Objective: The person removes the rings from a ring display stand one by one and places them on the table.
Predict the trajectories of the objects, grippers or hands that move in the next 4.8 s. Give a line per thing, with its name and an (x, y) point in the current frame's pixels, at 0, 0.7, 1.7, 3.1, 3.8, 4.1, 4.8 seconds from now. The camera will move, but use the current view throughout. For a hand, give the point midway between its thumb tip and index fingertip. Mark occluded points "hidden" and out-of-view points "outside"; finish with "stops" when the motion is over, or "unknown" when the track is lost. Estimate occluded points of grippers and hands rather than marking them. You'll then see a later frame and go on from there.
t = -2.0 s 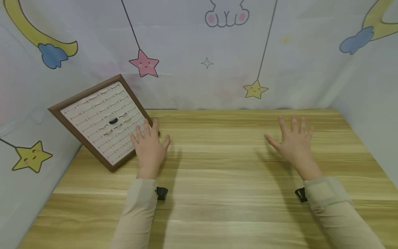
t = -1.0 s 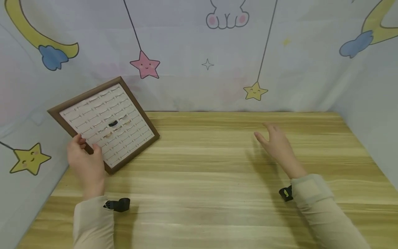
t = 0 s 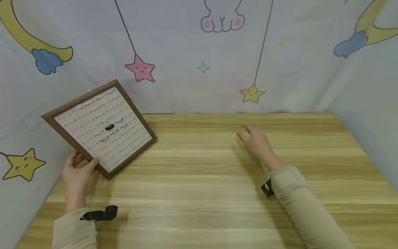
wood-framed ring display stand: (102, 129) (104, 130) (146, 125) (165, 123) stops
thin silver ring: (119, 121) (119, 121) (119, 121) (181, 107) (227, 104) (235, 115) (242, 124)
left hand: (90, 152) (90, 153) (124, 143) (140, 139) stops
right hand: (236, 129) (191, 116) (167, 118) (181, 109) (225, 104) (234, 117) (239, 124)

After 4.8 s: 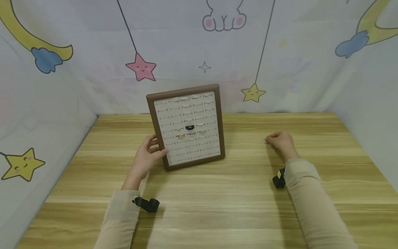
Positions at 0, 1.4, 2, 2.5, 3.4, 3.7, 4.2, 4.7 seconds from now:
thin gold ring: (201, 132) (201, 132) (201, 132) (201, 132) (232, 116) (256, 114) (272, 135) (274, 141)
right hand: (262, 139) (199, 131) (198, 133) (199, 133) (229, 116) (251, 115) (269, 132) (271, 139)

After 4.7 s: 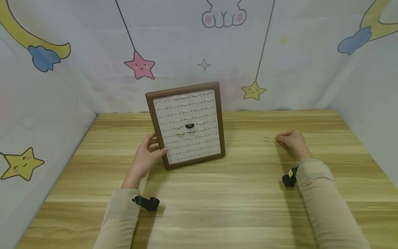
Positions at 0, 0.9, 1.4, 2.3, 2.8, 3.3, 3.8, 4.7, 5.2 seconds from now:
black ring: (190, 126) (190, 126) (190, 126) (189, 126) (189, 126) (190, 126) (192, 126) (254, 107) (276, 125)
right hand: (271, 138) (261, 121) (222, 113) (186, 128) (186, 128) (187, 127) (190, 127) (250, 107) (273, 123)

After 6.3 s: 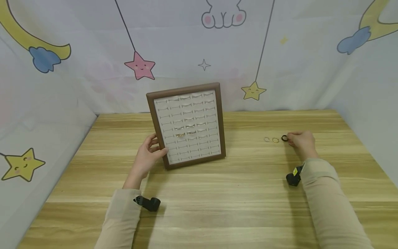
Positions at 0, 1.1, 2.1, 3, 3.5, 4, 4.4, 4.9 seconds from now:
dark silver ring: (192, 133) (192, 133) (190, 132) (200, 127) (229, 119) (254, 129) (263, 140) (265, 145)
right hand: (282, 134) (225, 109) (188, 134) (198, 127) (226, 118) (249, 129) (259, 139) (260, 143)

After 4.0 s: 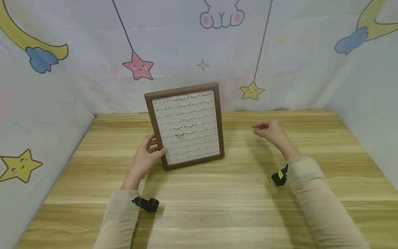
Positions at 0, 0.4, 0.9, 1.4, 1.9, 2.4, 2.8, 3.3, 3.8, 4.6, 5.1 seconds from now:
dark silver ring: (252, 129) (261, 140) (264, 145) stops
gold band ring: (179, 136) (179, 136) (179, 136) (179, 136) (179, 136) (179, 136) (178, 135) (179, 134) (180, 134) (199, 128) (235, 124)
right hand: (248, 129) (258, 139) (259, 144) (255, 132) (221, 113) (182, 134) (177, 136) (175, 136) (178, 137) (199, 129) (232, 124)

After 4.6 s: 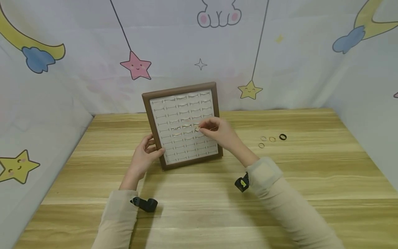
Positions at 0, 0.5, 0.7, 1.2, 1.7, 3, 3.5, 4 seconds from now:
gold band ring: (197, 128) (233, 123) (244, 125) (261, 138) (270, 143) stops
right hand: (197, 129) (231, 123) (241, 124) (258, 136) (267, 142) (260, 127) (220, 115) (184, 129)

